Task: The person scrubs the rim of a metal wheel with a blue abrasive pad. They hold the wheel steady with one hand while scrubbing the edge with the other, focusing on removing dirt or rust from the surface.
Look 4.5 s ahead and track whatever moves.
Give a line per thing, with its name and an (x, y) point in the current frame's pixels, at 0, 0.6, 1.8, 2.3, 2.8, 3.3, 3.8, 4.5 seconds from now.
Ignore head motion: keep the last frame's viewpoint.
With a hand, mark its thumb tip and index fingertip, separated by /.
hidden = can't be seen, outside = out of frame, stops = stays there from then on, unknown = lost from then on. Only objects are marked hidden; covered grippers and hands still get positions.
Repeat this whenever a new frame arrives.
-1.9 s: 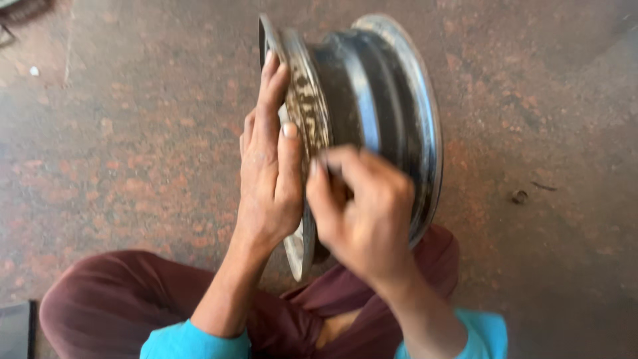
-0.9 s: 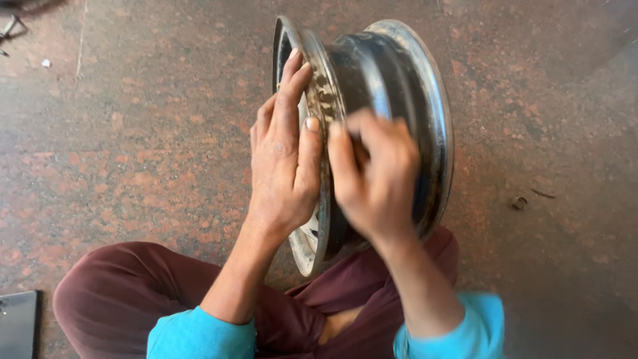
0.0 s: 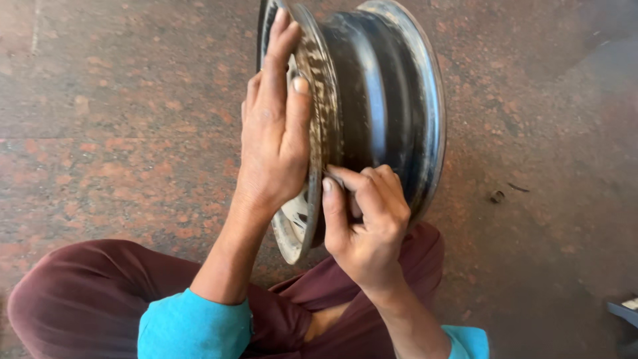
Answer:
blue and maroon abrasive pad: (337, 184) (351, 101) (374, 139) (358, 151) (349, 114) (349, 154) (348, 104) (349, 104)
left hand: (299, 88)/(290, 36) (299, 84)/(290, 32) (308, 99)/(302, 40) (302, 87)/(297, 45) (296, 88)/(294, 47) (293, 80)/(290, 37) (300, 88)/(295, 42) (300, 92)/(294, 45)
right hand: (330, 177)/(331, 174) (335, 103)/(340, 105) (379, 140)/(367, 123) (338, 135)/(337, 138) (336, 112)/(332, 116) (334, 131)/(329, 135) (336, 103)/(334, 107) (335, 105)/(333, 108)

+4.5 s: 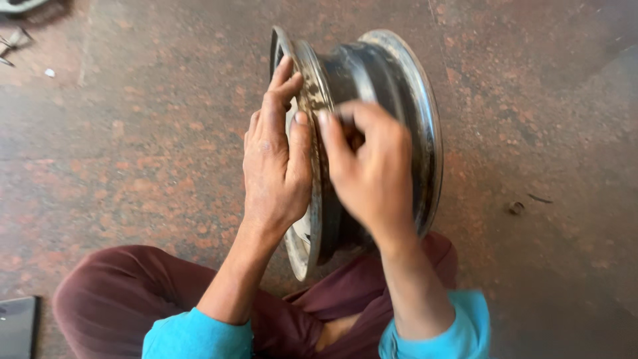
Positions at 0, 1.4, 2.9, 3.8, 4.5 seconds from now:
blue and maroon abrasive pad: (346, 128) (348, 128) (350, 188) (345, 130) (347, 138)
left hand: (299, 118)/(294, 76) (300, 104)/(291, 59) (299, 108)/(286, 57) (300, 112)/(285, 59) (300, 115)/(291, 67)
right hand: (332, 128)/(331, 131) (331, 123)/(329, 130) (332, 162)/(328, 166) (330, 125)/(329, 125) (329, 128)/(329, 131)

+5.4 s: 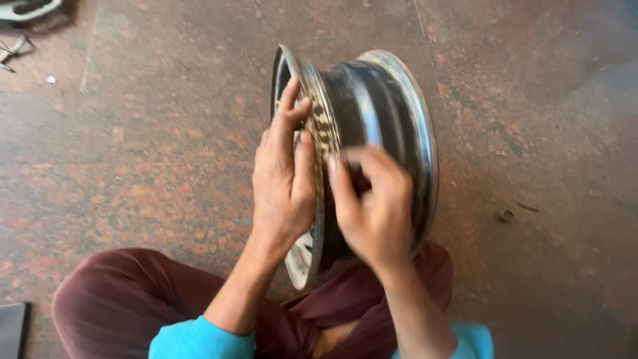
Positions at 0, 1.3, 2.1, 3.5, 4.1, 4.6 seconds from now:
black metal wheel rim: (355, 163) (352, 160) (347, 157) (344, 153) (347, 162) (349, 153)
blue and maroon abrasive pad: (353, 173) (350, 197) (351, 156) (424, 121) (400, 116) (367, 163)
left hand: (303, 135)/(289, 85) (313, 118)/(288, 68) (299, 120)/(283, 72) (358, 229)/(338, 179) (365, 189)/(324, 141) (325, 161)/(298, 117)
right hand: (337, 157)/(336, 157) (339, 172)/(344, 176) (334, 137)/(343, 144) (447, 102)/(432, 106) (389, 116)/(411, 78) (354, 159)/(355, 155)

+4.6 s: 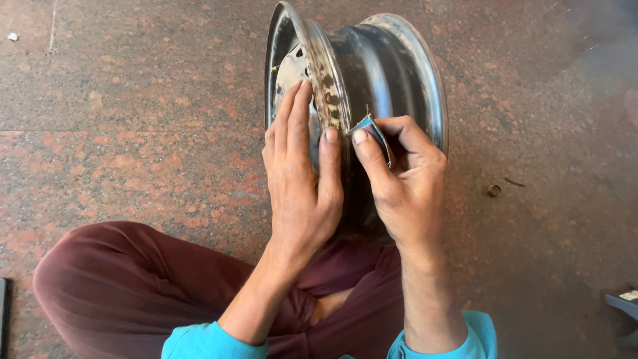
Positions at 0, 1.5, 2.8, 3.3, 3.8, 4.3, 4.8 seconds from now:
blue and maroon abrasive pad: (373, 140) (359, 148) (358, 102) (363, 126) (355, 83) (355, 129) (354, 71)
left hand: (330, 135)/(302, 85) (314, 92)/(293, 45) (322, 91)/(301, 46) (317, 93)/(298, 46) (317, 93)/(302, 46) (318, 87)/(299, 41) (319, 105)/(303, 58)
right hand: (360, 134)/(360, 130) (338, 136)/(348, 141) (341, 92)/(359, 97) (341, 111)/(354, 115) (339, 78)/(355, 84) (338, 117)/(350, 118) (339, 73)/(359, 78)

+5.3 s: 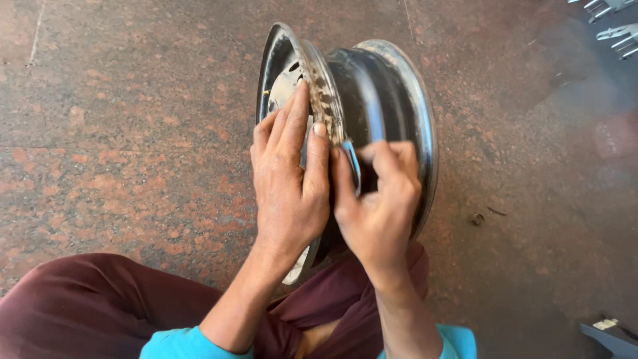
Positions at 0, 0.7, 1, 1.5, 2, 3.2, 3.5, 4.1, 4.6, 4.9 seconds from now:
blue and maroon abrasive pad: (350, 165) (354, 163) (349, 137) (351, 133) (351, 112) (343, 164) (341, 140) (344, 98) (347, 149) (345, 121)
left hand: (318, 128)/(303, 81) (319, 128)/(303, 82) (320, 130)/(304, 84) (315, 136)/(300, 88) (315, 103)/(297, 58) (309, 97)/(294, 55) (307, 98)/(292, 56) (310, 104)/(294, 58) (314, 119)/(300, 74) (318, 134)/(303, 87)
right hand: (339, 153)/(353, 162) (339, 152)/(353, 157) (338, 124)/(354, 128) (336, 120)/(350, 128) (338, 110)/(355, 119) (328, 154)/(339, 161) (328, 129)/(342, 133) (331, 102)/(342, 107) (333, 139)/(349, 138) (335, 114)/(356, 83)

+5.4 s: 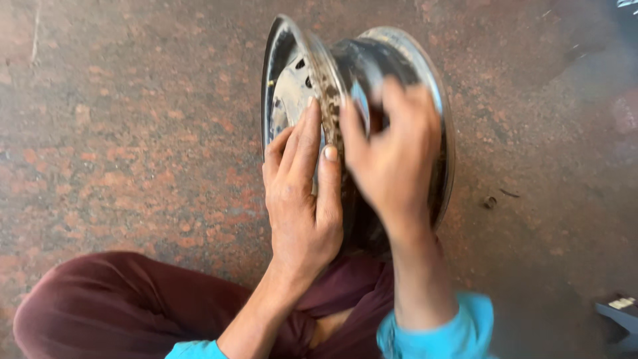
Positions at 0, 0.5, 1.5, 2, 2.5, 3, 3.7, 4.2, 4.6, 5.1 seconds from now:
black metal wheel rim: (357, 145) (357, 156) (389, 154) (397, 144) (389, 152) (396, 163) (375, 155) (383, 154) (379, 153) (377, 153)
blue and maroon abrasive pad: (360, 108) (345, 82) (498, 155) (457, 114) (431, 99) (425, 96) (412, 134) (384, 201) (377, 189) (372, 149)
left hand: (329, 154)/(313, 105) (326, 161)/(310, 112) (393, 206)/(355, 147) (376, 172)/(351, 124) (362, 154)/(337, 108) (368, 172)/(343, 123) (349, 102)/(331, 44) (349, 87)/(328, 32) (331, 82)/(321, 39) (321, 87)/(299, 42)
right hand: (346, 97)/(363, 108) (332, 80)/(350, 88) (504, 150)/(491, 150) (452, 105)/(456, 109) (422, 92)/(441, 80) (415, 90)/(424, 69) (407, 130)/(408, 110) (373, 192)/(375, 190) (369, 181)/(365, 173) (363, 143)/(358, 141)

